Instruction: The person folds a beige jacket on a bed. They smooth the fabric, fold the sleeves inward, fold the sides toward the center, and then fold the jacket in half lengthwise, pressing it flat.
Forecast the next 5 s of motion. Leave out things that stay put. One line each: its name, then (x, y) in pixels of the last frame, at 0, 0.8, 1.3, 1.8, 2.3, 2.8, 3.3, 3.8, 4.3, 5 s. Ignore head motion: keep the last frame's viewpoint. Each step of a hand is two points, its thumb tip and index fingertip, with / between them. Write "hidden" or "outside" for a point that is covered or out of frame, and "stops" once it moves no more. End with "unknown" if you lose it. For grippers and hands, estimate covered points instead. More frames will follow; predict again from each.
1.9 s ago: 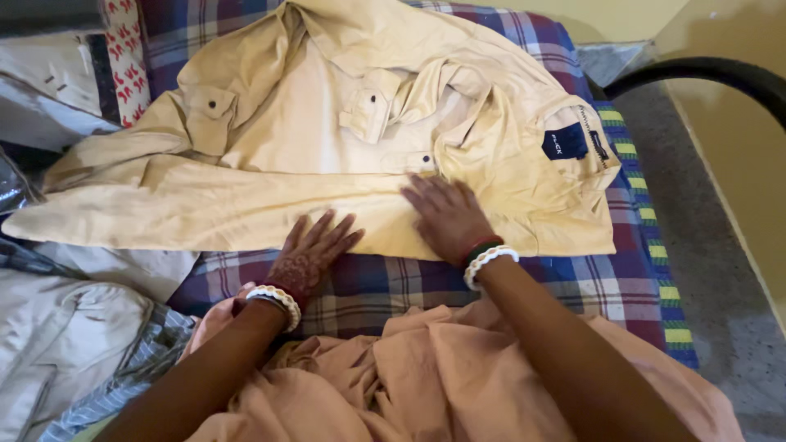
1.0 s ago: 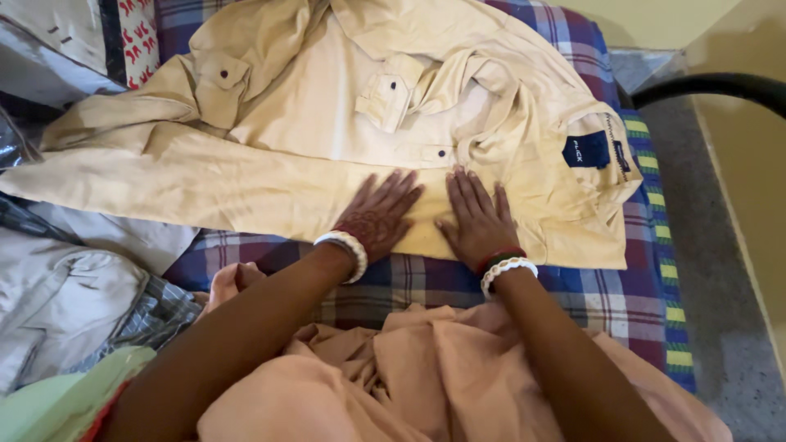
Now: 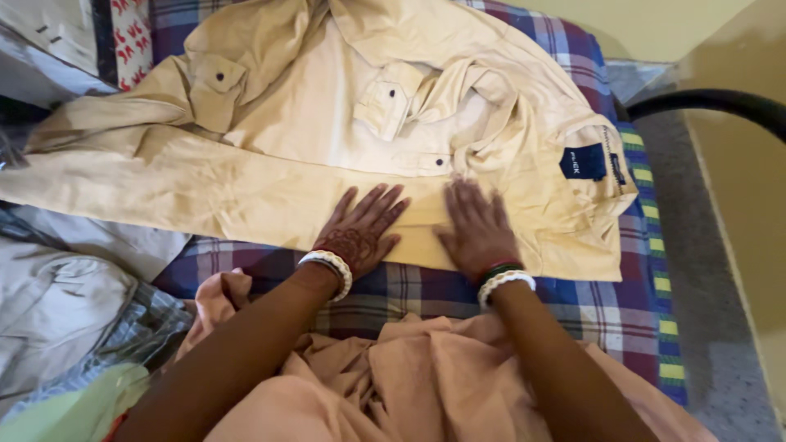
left hand: (397, 239)/(405, 199) (395, 233)/(404, 194) (390, 237)/(399, 198) (391, 238)/(400, 198) (392, 236)/(402, 197) (391, 235)/(401, 195) (363, 256)/(399, 225) (388, 262)/(421, 243) (406, 253)/(415, 217) (354, 235)/(360, 200)
right hand: (439, 231)/(451, 187) (527, 202)/(542, 172) (568, 170)/(568, 171) (475, 197)/(471, 194) (447, 210)/(468, 167) (587, 229)/(622, 203) (589, 216)/(621, 215) (626, 210)/(646, 212) (422, 236)/(423, 200) (371, 248)/(371, 206)

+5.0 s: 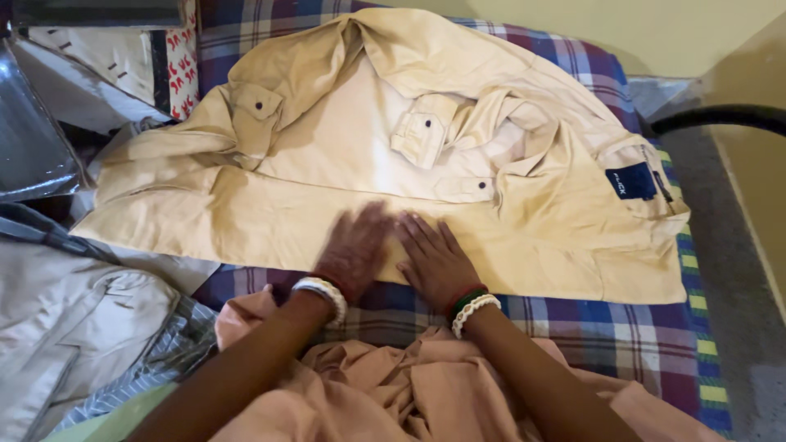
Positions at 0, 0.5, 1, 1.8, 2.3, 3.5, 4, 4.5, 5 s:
left hand: (382, 252)/(387, 219) (263, 224)/(261, 190) (253, 210)/(240, 172) (284, 224)/(279, 186) (236, 248)/(220, 208) (198, 240)/(179, 200) (275, 250)/(275, 209) (364, 294)/(368, 250) (386, 257)/(389, 222)
right hand: (400, 265)/(399, 224) (361, 258)/(358, 217) (360, 255)/(356, 217) (377, 259)/(377, 216) (400, 260)/(404, 217) (379, 292)/(383, 244) (372, 299)/(376, 249) (454, 266)/(471, 227) (398, 262)/(405, 223)

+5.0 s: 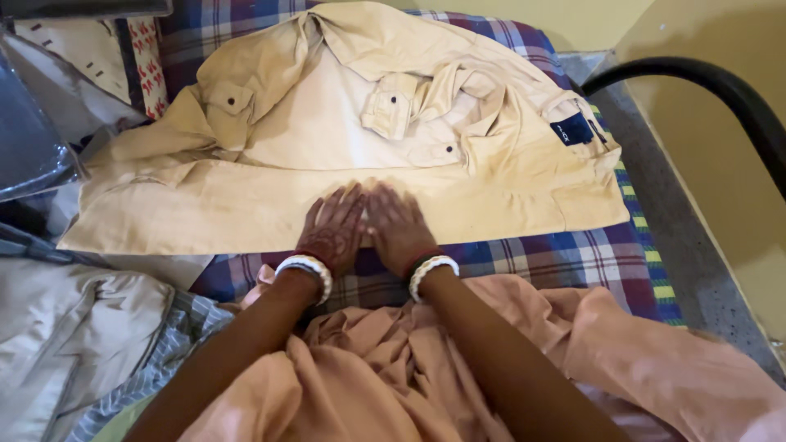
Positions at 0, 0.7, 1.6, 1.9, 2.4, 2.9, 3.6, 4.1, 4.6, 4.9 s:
left hand: (363, 226)/(362, 194) (304, 200)/(293, 167) (281, 202)/(284, 168) (281, 199)/(286, 164) (278, 199)/(284, 163) (281, 199)/(286, 163) (240, 218)/(251, 200) (398, 218)/(390, 187) (356, 215)/(338, 183) (357, 217)/(339, 184)
right hand: (375, 231)/(377, 194) (437, 194)/(443, 160) (388, 209)/(389, 172) (298, 240)/(295, 202) (414, 196)/(427, 161) (353, 218)/(349, 182) (389, 221)/(399, 186) (424, 223)/(427, 191) (373, 231)/(373, 196) (455, 197)/(473, 169)

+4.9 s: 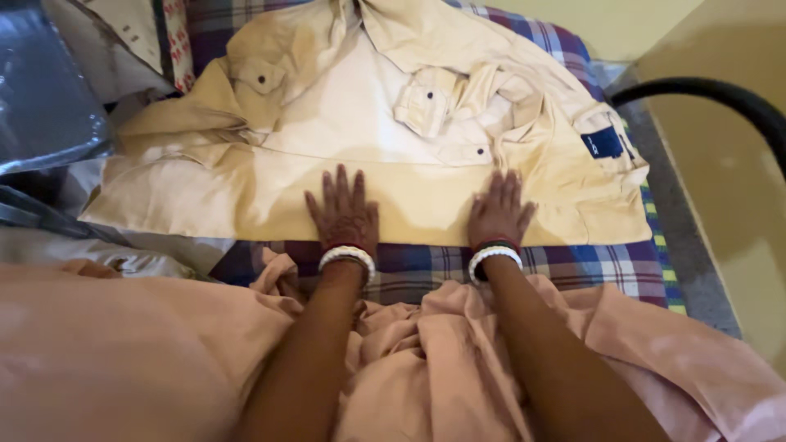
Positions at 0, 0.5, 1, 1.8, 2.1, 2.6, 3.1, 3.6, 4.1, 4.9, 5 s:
beige jacket: (391, 138) (391, 138) (391, 138) (381, 147) (383, 158) (377, 141) (384, 143) (373, 145) (390, 135) (388, 134) (393, 131)
left hand: (377, 207)/(362, 172) (358, 193)/(351, 167) (412, 222)/(415, 184) (445, 218)/(451, 190) (480, 239)/(485, 202) (429, 155)/(431, 155) (468, 194)/(465, 191) (406, 124)/(429, 134) (349, 174)/(357, 165) (413, 204)/(412, 184) (409, 221)/(414, 199)
right hand: (475, 197)/(496, 170) (428, 211)/(430, 178) (416, 223)/(415, 188) (541, 139)/(535, 124) (528, 134)/(527, 123) (507, 165)/(490, 177) (498, 167)/(510, 141) (483, 193)/(469, 196) (442, 216)/(428, 206) (457, 184)/(450, 183) (487, 176)/(480, 177)

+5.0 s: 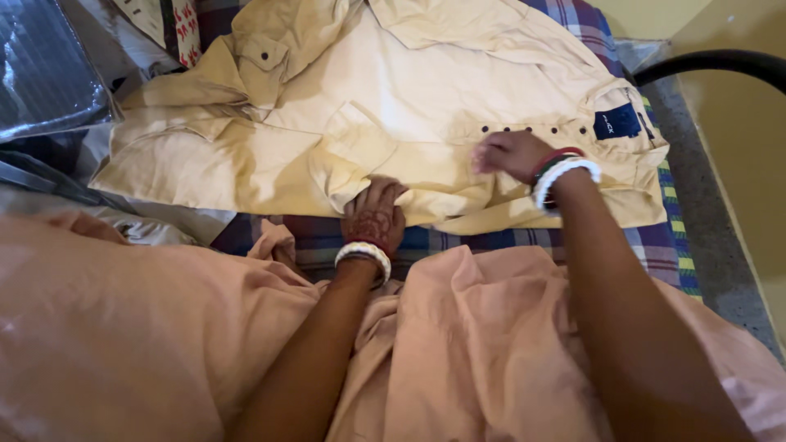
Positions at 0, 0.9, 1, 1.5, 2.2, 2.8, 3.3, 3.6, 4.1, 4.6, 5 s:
beige jacket: (389, 117) (384, 123) (385, 120) (393, 123) (401, 129) (397, 118) (401, 118) (403, 119) (398, 126) (395, 126) (400, 131)
left hand: (402, 207)/(407, 184) (486, 150)/(460, 150) (485, 153)/(459, 152) (501, 153)/(478, 153) (482, 155)/(473, 136) (527, 203)/(542, 181) (512, 215)/(533, 208) (520, 222)/(523, 208) (446, 206)/(436, 191) (416, 195)/(407, 192) (459, 154)/(458, 140)
right hand: (484, 159)/(478, 161) (589, 187)/(581, 187) (584, 185)/(578, 183) (604, 176)/(589, 174) (622, 185)/(621, 173) (635, 195)/(636, 181) (627, 195)/(625, 195) (612, 155)/(604, 156) (534, 195)/(536, 193) (542, 194)/(543, 192) (573, 180)/(571, 183)

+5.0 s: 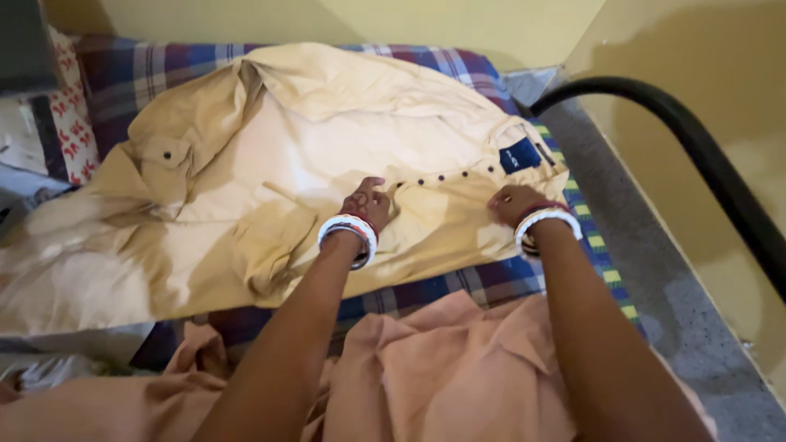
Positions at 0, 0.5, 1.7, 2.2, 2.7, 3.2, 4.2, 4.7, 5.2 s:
beige jacket: (317, 187) (320, 188) (315, 187) (330, 183) (311, 180) (302, 181) (297, 185) (303, 172) (299, 179)
left hand: (381, 198)/(380, 184) (389, 206)/(397, 192) (411, 196)/(403, 188) (367, 192)/(366, 185) (262, 229)/(249, 191) (166, 204)/(154, 202) (111, 268)/(71, 258) (212, 251)/(202, 236) (182, 237)/(171, 221)
right hand: (492, 207)/(492, 209) (490, 220)/(485, 219) (489, 213)/(483, 217) (481, 208)/(482, 208) (421, 226)/(418, 220) (424, 236)/(421, 227) (369, 210)/(360, 205) (350, 216)/(343, 209) (377, 183)/(368, 171)

